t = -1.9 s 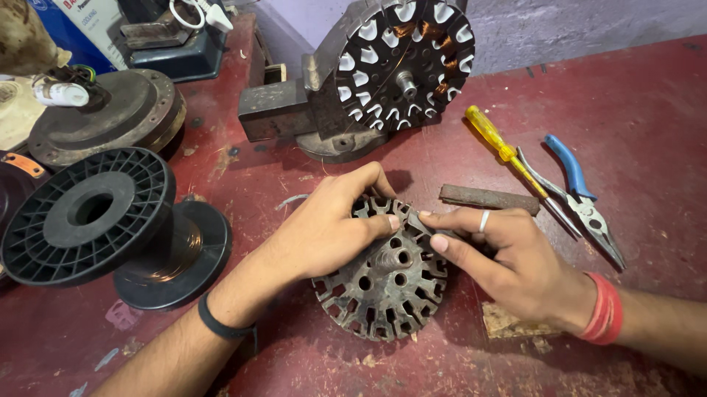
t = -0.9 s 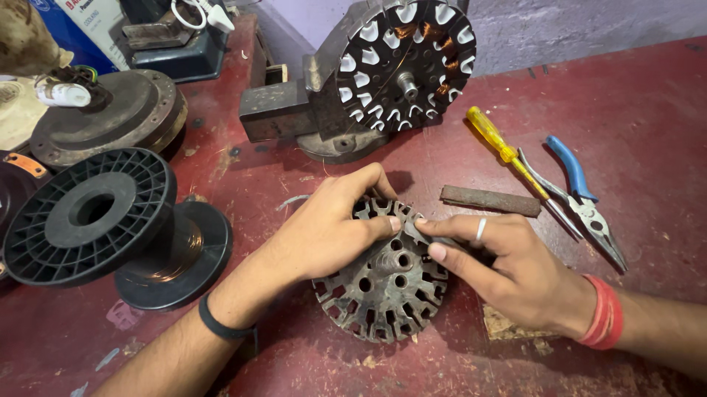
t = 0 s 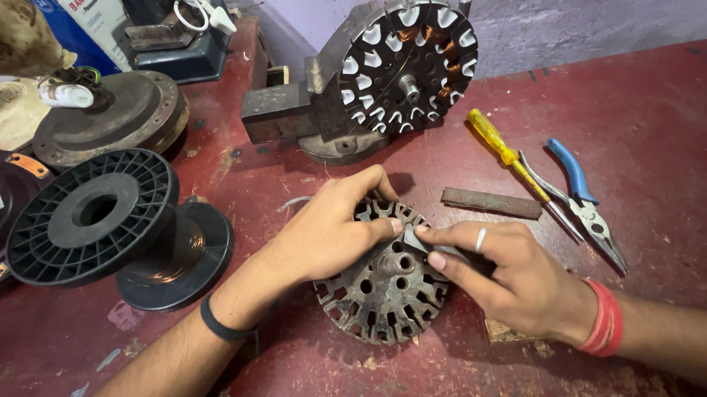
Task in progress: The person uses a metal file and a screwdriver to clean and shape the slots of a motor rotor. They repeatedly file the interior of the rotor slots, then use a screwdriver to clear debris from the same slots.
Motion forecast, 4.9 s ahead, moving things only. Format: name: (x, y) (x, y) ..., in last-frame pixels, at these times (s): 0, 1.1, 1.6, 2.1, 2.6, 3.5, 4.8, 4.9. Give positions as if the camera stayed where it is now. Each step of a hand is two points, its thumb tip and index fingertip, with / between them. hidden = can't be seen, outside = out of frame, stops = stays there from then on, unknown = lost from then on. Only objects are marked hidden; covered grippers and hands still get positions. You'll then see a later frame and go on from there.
slotted metal motor rotor with shaft: (383, 273) (350, 263) (350, 263) (357, 254) (366, 263) (365, 269) stops
flat serrated metal file blade: (444, 251) (428, 216) (427, 218) (417, 222) (422, 221) (457, 221) (453, 222) (448, 228)
left hand: (401, 224)/(391, 203) outside/(343, 368) outside/(347, 362) (380, 264)/(351, 230) (393, 261)/(358, 193) (403, 304)/(381, 199) (403, 308)/(383, 205) (408, 308)/(382, 206)
right hand: (433, 256)/(417, 231) (415, 218)/(411, 203) (411, 218)/(407, 208) (406, 225)/(408, 211) (408, 225)/(401, 202) (427, 230)/(422, 211) (419, 220)/(437, 216) (411, 221)/(429, 210)

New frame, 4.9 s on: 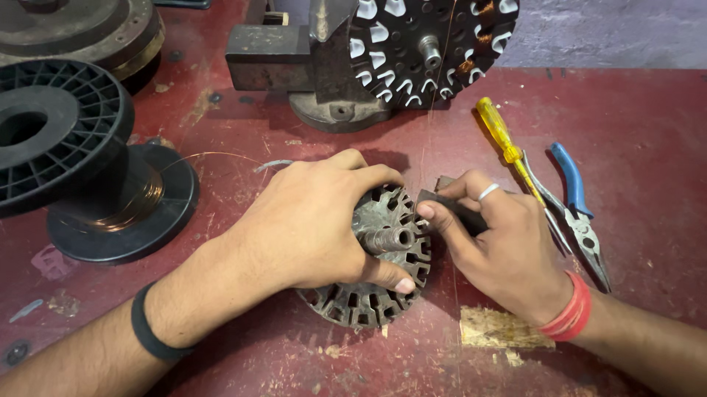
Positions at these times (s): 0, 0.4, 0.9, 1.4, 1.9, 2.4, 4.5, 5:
flat serrated metal file blade: (463, 214) (464, 219) (490, 307) stops
yellow screwdriver: (515, 158) (515, 158) (515, 158) (487, 167) (483, 196) (571, 84) (557, 136) (557, 141)
left hand: (410, 296)/(392, 179) (412, 296)/(392, 178) (403, 296)/(396, 180) (401, 298)/(401, 183) (401, 295)/(395, 188) (406, 292)/(390, 187) (419, 284)/(401, 188) (417, 283)/(399, 188)
right hand: (423, 201)/(442, 192) (425, 211)/(438, 202) (485, 223)/(480, 220) (560, 187)/(568, 192) (559, 220)/(563, 221) (491, 165)/(476, 170) (441, 186)/(446, 183) (439, 187)/(444, 187)

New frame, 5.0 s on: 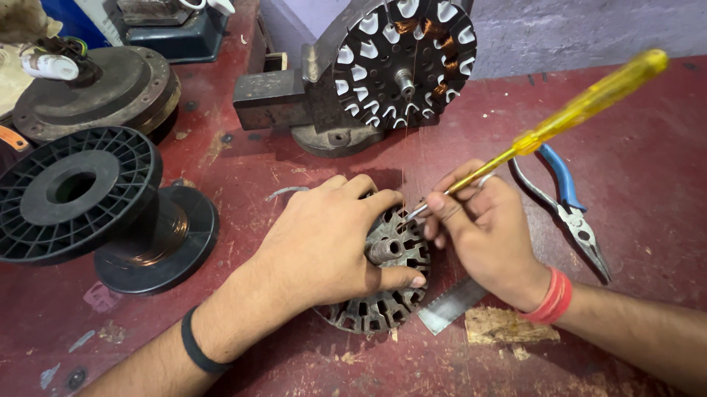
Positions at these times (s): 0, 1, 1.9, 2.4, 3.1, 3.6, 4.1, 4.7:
yellow screwdriver: (523, 147) (524, 137) (524, 141) (526, 140) (526, 140) (529, 143) (548, 213) (555, 230)
left hand: (416, 285)/(394, 199) (417, 288)/(401, 195) (414, 286)/(396, 204) (414, 284)/(395, 203) (416, 283)/(392, 192) (410, 286)/(381, 195) (409, 296)/(381, 203) (407, 297)/(390, 208)
right hand: (432, 195)/(437, 194) (439, 188)/(444, 188) (432, 194)/(439, 192) (433, 192)/(440, 191) (434, 192)/(440, 191) (439, 190)/(444, 190) (437, 230)/(442, 223) (445, 234)/(449, 231)

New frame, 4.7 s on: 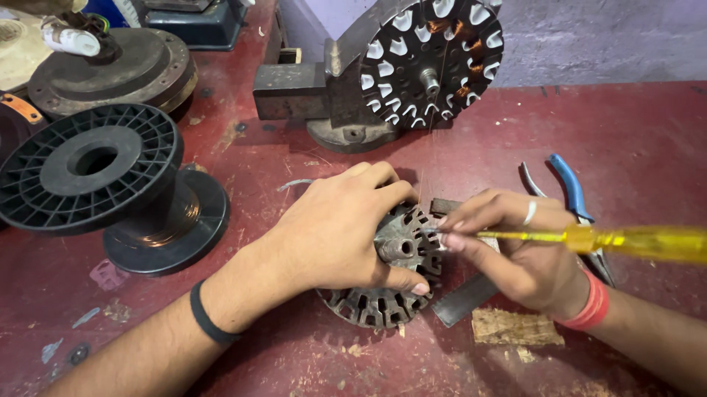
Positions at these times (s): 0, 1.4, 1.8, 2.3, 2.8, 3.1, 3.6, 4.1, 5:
yellow screwdriver: (574, 238) (557, 302) (549, 302) (554, 307) (541, 297) (547, 297) (560, 305) (549, 300) (536, 306)
right hand: (462, 236)/(466, 233) (442, 245)/(465, 245) (438, 242)/(461, 245) (438, 242)/(463, 245) (439, 239)/(461, 243) (441, 239)/(464, 242) (443, 240)/(465, 242) (439, 236)/(460, 238) (433, 233)/(457, 237)

